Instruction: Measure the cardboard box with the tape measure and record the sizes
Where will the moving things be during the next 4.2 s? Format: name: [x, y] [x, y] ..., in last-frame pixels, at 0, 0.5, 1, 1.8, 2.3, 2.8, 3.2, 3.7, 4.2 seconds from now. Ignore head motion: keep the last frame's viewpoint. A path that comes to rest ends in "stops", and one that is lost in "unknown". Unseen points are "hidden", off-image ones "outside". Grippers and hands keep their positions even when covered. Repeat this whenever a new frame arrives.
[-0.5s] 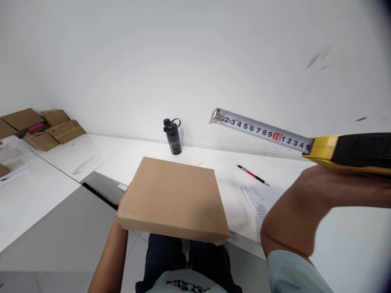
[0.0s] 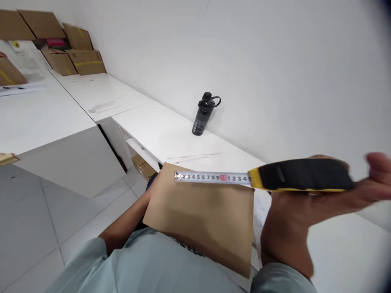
brown cardboard box: hidden [210, 189] [218, 159] [218, 159] [218, 159] [218, 148] stops
yellow and black tape measure: hidden hidden [258, 164] [259, 160] [263, 160] [258, 150] [254, 144] stops
white sheet of paper with writing: [261, 213] [261, 213] [261, 213] [261, 213] [284, 237] [257, 218] [252, 210] stops
red and black pen: [265, 177] [265, 177] [265, 177] [265, 177] [265, 177] [265, 177] [270, 173] [286, 190] [277, 186]

